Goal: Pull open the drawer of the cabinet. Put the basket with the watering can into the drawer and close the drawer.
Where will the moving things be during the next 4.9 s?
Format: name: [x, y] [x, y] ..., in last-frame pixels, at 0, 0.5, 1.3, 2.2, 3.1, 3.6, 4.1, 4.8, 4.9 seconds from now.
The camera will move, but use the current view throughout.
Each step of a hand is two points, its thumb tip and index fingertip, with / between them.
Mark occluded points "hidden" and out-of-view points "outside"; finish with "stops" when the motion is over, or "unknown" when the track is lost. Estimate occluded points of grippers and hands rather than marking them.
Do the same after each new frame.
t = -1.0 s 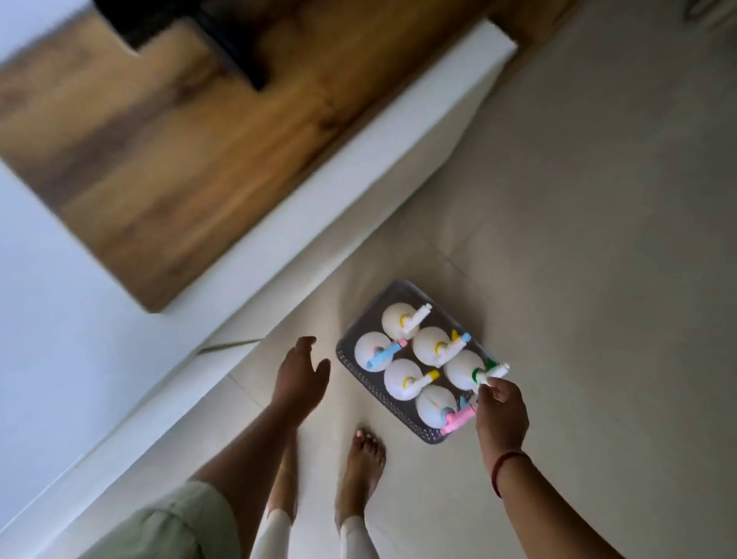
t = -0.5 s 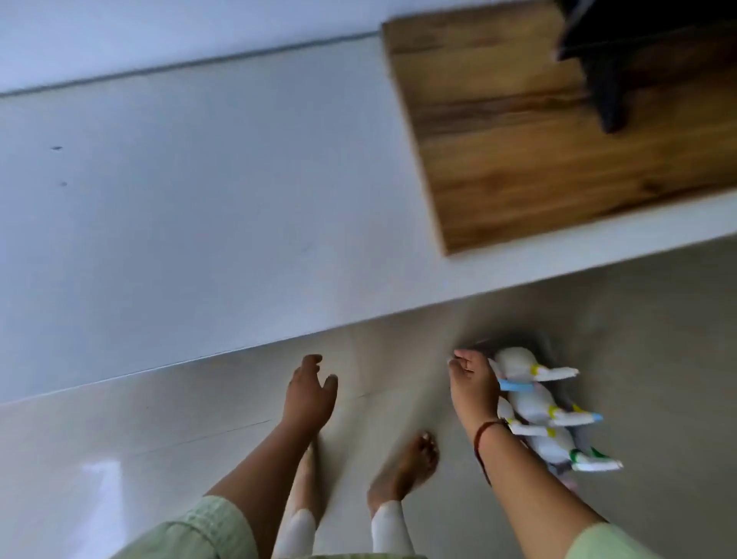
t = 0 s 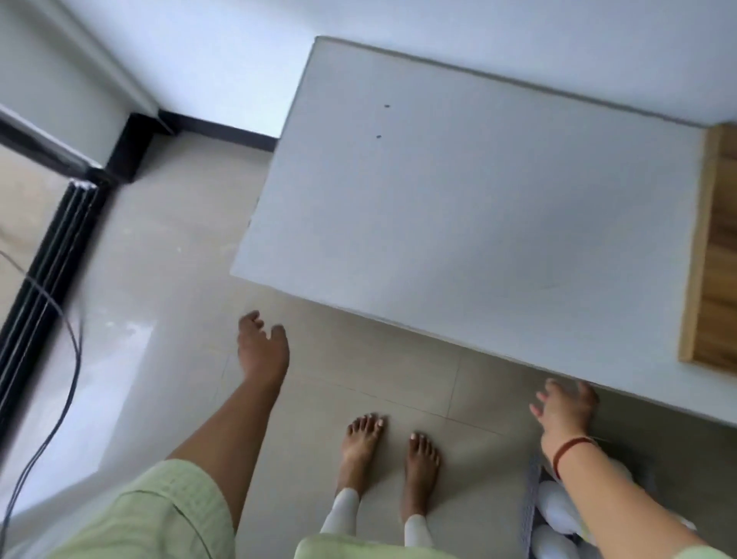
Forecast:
grey basket with six spray bottles: [570, 511] [570, 511] [570, 511] [570, 511] [570, 511] [570, 511] [582, 505] [569, 494] [584, 504]
white cabinet drawer: [455, 344] [422, 333] [421, 347] [384, 411] [333, 376] stops
left hand: [276, 326]/[258, 314] [247, 298]/[245, 257] [218, 315]/[239, 295] [257, 350]/[245, 353] [614, 468]/[613, 468] [721, 557]/[723, 540] [599, 462]/[605, 443] [608, 449]/[602, 436] [626, 455]/[617, 442]
right hand: [551, 392]/[576, 384] [552, 382]/[570, 379] [639, 457]/[632, 444] [574, 464]/[575, 481] [703, 527]/[700, 533] outside outside outside outside

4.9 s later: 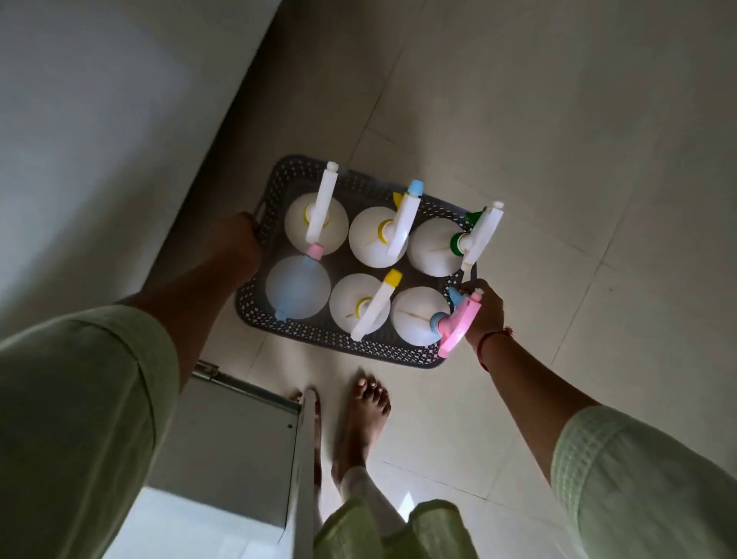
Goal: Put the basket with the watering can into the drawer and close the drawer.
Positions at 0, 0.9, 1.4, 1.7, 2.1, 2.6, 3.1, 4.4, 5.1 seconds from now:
grey basket with six spray bottles: [356, 262] [268, 356] outside outside outside outside outside outside outside
white cabinet drawer: [219, 484] [219, 484] [219, 484] [219, 484] [219, 484] [219, 484] [219, 484] [240, 446] [168, 439]
left hand: [259, 233]/[248, 232] outside outside outside outside outside outside outside outside
right hand: [458, 298]/[463, 295] [665, 174]/[649, 172] outside outside outside outside [101, 496]/[127, 473] outside outside

